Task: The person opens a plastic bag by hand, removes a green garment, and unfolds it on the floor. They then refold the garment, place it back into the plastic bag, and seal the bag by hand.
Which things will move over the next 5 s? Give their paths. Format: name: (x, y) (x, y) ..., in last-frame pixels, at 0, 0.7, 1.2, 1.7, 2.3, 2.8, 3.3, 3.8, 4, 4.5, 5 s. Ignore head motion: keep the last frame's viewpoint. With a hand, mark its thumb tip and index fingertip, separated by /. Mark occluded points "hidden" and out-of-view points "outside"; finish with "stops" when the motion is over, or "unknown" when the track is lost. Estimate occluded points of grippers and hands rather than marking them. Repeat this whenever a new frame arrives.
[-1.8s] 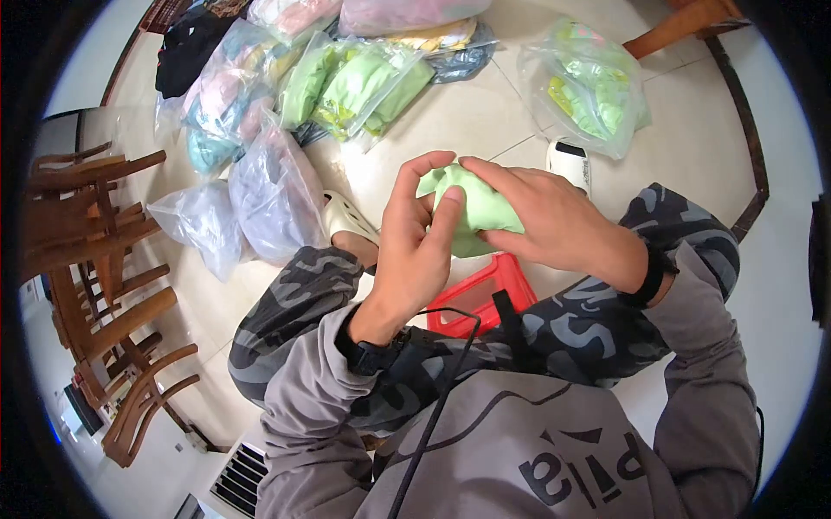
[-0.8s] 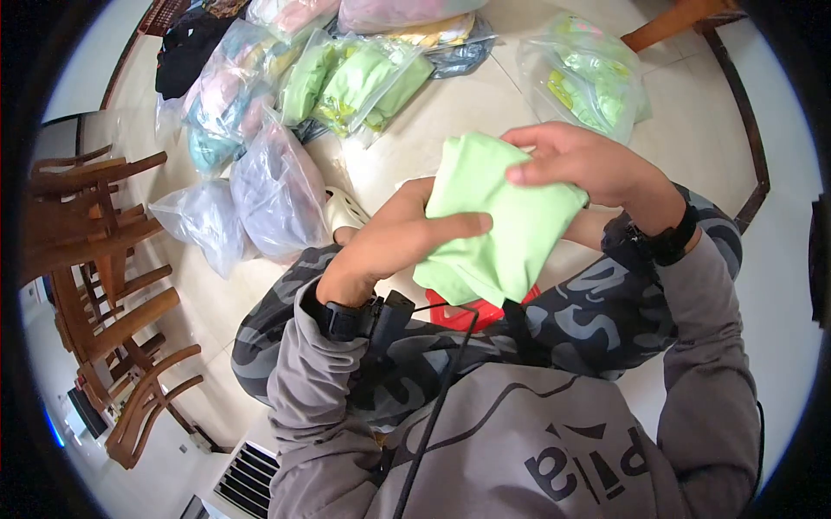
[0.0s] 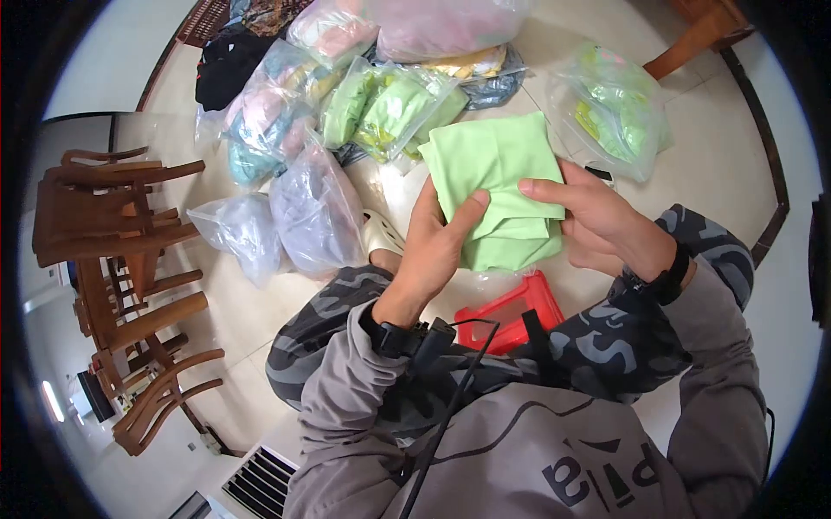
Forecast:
light green garment: (497, 188) (490, 188) (500, 202) (511, 173) (617, 90) (567, 84) (591, 78) (497, 225) (488, 219) (535, 148) (482, 156)
clear plastic zip bag: (493, 280) (493, 280) (493, 280) (493, 280) (491, 225) (467, 239) (492, 147) (485, 339) (483, 347) (429, 151) (430, 103)
left hand: (485, 193)/(471, 165) (462, 176)/(467, 170) (471, 180)/(478, 169) (435, 166)/(453, 155) (526, 241)/(509, 240) (517, 226)/(504, 226) (441, 113)/(439, 114) (474, 232)/(469, 198) (483, 241)/(475, 209) (386, 130)/(381, 147) (477, 150)/(450, 158)
right hand: (522, 179)/(505, 165) (516, 225)/(501, 179) (522, 195)/(503, 162) (532, 195)/(517, 167) (647, 141)/(636, 124) (607, 134)/(603, 129) (629, 82)/(609, 68) (529, 226)/(491, 206) (516, 217)/(485, 198) (562, 150)/(548, 131) (509, 165)/(496, 163)

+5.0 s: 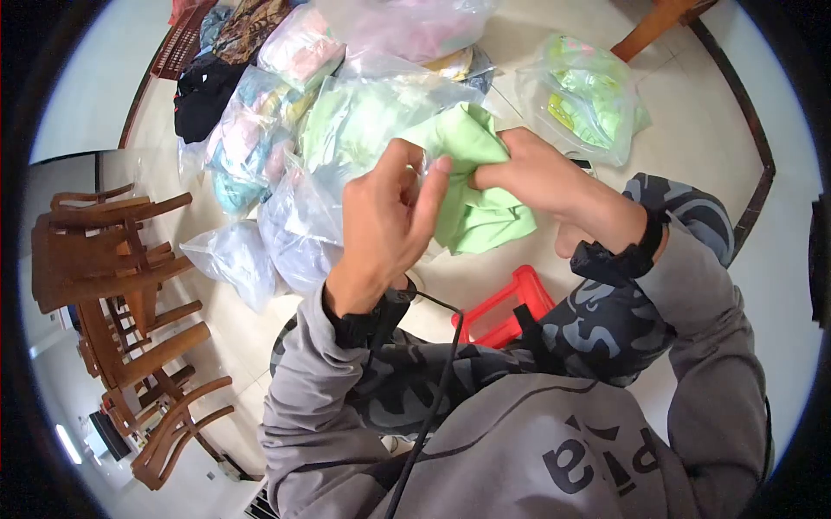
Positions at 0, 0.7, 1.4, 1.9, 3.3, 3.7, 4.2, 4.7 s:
light green garment: (448, 166) (416, 127) (443, 108) (458, 84) (411, 180) (432, 234) (431, 214) (437, 171)
clear plastic zip bag: (387, 127) (407, 133) (470, 123) (495, 105) (450, 163) (461, 203) (466, 202) (463, 167)
left hand: (440, 163)/(416, 174) (464, 183)/(453, 127) (532, 235)/(534, 170) (457, 203)/(451, 184) (370, 142)/(338, 86) (465, 198)/(443, 155) (456, 182)/(458, 160) (371, 166)/(377, 149)
right hand: (474, 172)/(463, 170) (464, 145)/(445, 140) (460, 108)/(436, 96) (485, 89)/(455, 77) (438, 200)/(426, 171) (447, 232)/(423, 204) (428, 229)/(411, 193) (461, 198)/(446, 163)

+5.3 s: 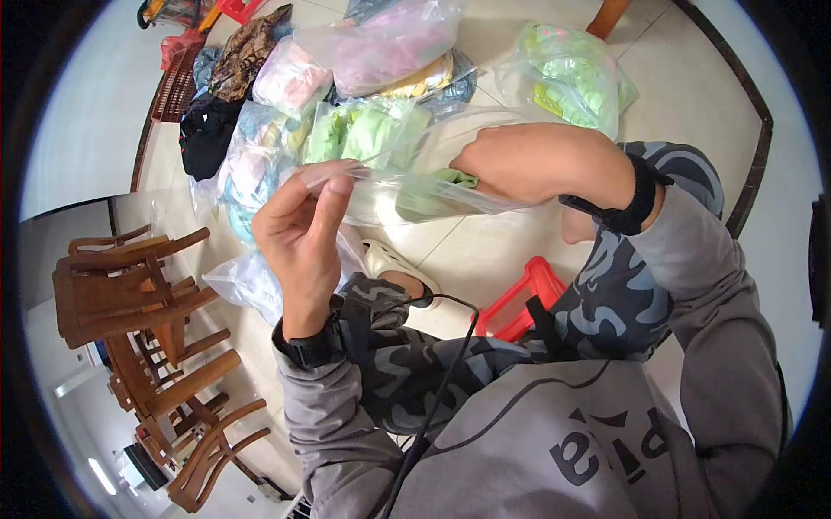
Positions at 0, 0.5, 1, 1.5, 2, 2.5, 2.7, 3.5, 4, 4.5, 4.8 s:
light green garment: (435, 193) (419, 162) (395, 211) (394, 196) (446, 205) (424, 204) (411, 218) (399, 233) (415, 214) (423, 224) (416, 213)
clear plastic zip bag: (428, 175) (418, 161) (405, 200) (403, 190) (434, 196) (430, 210) (414, 218) (404, 220) (422, 210) (426, 217) (418, 203)
left hand: (343, 180)/(348, 164) (332, 181)/(335, 164) (366, 196)/(369, 185) (354, 180)/(368, 173) (388, 158)/(374, 173) (383, 166)/(379, 149) (384, 169)/(381, 154) (393, 187)/(408, 186) (414, 190)/(431, 191) (410, 181)/(431, 188) (407, 182)/(429, 195)
right hand: (483, 191)/(481, 180) (461, 189)/(455, 160) (409, 187)/(409, 153) (410, 180)/(406, 172) (398, 163)/(410, 163) (411, 158)/(403, 144) (411, 155)/(402, 148) (414, 165)/(420, 184) (429, 177)/(432, 188) (423, 175)/(426, 188) (423, 171)/(422, 188)

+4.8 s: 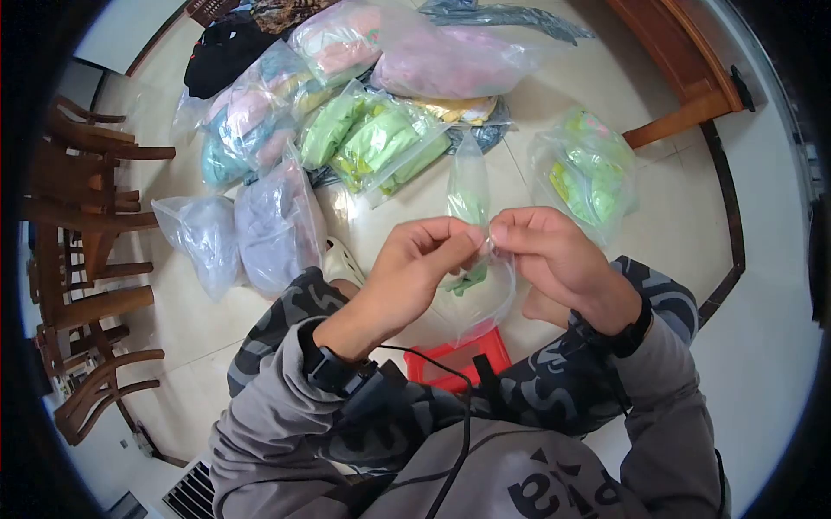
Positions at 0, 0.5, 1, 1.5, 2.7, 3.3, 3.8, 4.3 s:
light green garment: (466, 266) (470, 285) (474, 272) (490, 228) (457, 135) (462, 205) (468, 219) (468, 156)
clear plastic zip bag: (473, 257) (472, 284) (478, 270) (494, 221) (461, 167) (461, 201) (468, 211) (475, 193)
left hand: (474, 231)/(484, 252) (469, 225)/(484, 247) (473, 232)/(486, 243) (481, 226)/(487, 199) (457, 184)/(475, 168) (451, 184)/(467, 177) (466, 205)/(470, 199) (470, 205)/(475, 192)
right hand: (497, 229)/(484, 244) (504, 221)/(486, 243) (504, 211)/(486, 237) (505, 181)/(493, 199) (481, 133)/(471, 170) (477, 158)/(469, 184) (483, 174)/(480, 201) (488, 166)/(482, 191)

